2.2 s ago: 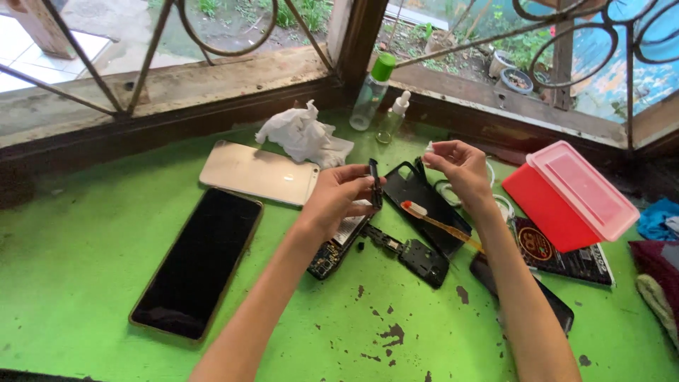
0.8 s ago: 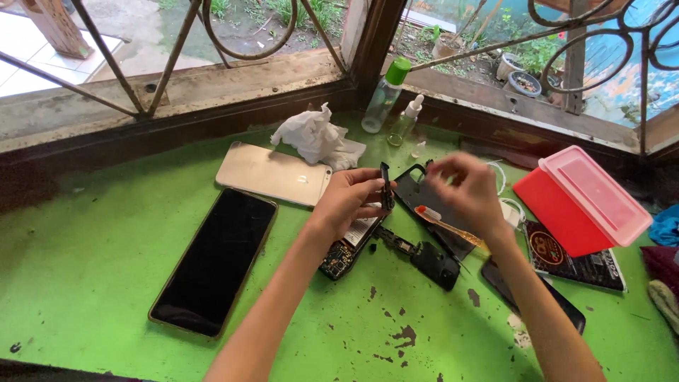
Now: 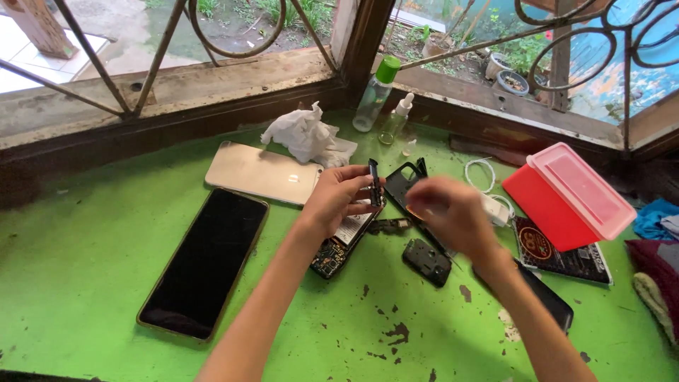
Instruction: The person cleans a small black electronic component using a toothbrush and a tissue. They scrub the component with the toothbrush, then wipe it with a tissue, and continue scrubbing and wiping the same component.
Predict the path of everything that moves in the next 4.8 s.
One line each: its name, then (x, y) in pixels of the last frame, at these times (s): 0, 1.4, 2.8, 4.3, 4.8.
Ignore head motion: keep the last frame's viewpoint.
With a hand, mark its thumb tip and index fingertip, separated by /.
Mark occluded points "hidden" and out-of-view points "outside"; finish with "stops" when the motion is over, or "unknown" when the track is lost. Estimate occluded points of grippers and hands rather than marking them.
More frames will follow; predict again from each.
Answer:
tiny white scrap: (408, 149) (408, 149) hidden (424, 135) (430, 138)
right hand: (410, 210)/(407, 200) (410, 147)/(408, 134) (403, 146)/(409, 135) (428, 127)/(433, 111) (432, 125)/(430, 117)

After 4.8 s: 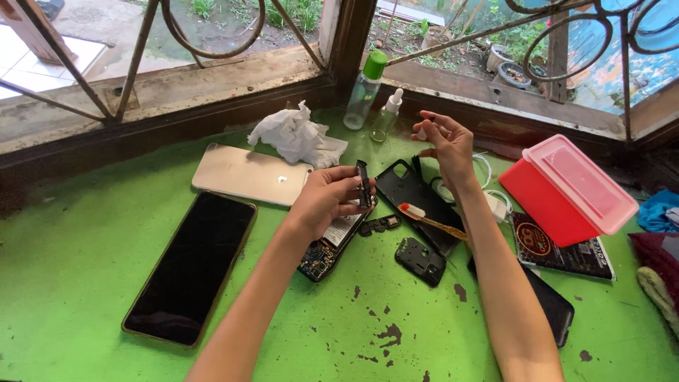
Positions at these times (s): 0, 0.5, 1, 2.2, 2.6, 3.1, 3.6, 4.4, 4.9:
right hand: (424, 121)/(423, 113) (429, 120)/(424, 108) (411, 131)/(415, 126) (403, 134)/(413, 116) (395, 142)/(408, 137) (403, 134)/(405, 136) (405, 131)/(409, 122) (406, 131)/(406, 137) (398, 139)/(417, 122)

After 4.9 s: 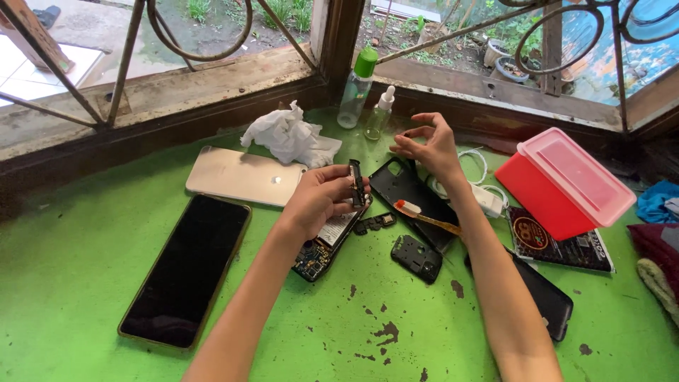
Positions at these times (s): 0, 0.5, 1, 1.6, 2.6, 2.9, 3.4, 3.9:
narrow black electronic component: (356, 184) (358, 185) (361, 185) (360, 185) (360, 173) (351, 163) (355, 168) (365, 176)
large crumpled white tissue: (278, 132) (278, 132) (290, 130) (431, 173) (384, 157) (366, 184) (369, 191) (393, 192)
left hand: (354, 178)/(360, 170) (355, 179)/(362, 170) (357, 177)/(363, 169) (355, 180)/(363, 170) (358, 168)/(364, 158) (347, 159)/(350, 149) (352, 163)/(355, 152) (363, 172)/(378, 162)
right hand: (392, 137)/(411, 120) (379, 116)/(393, 114) (296, 113)/(298, 108) (431, 125)/(425, 123) (389, 140)/(380, 141) (361, 169)/(351, 168) (368, 182)/(361, 184) (375, 156)/(368, 148)

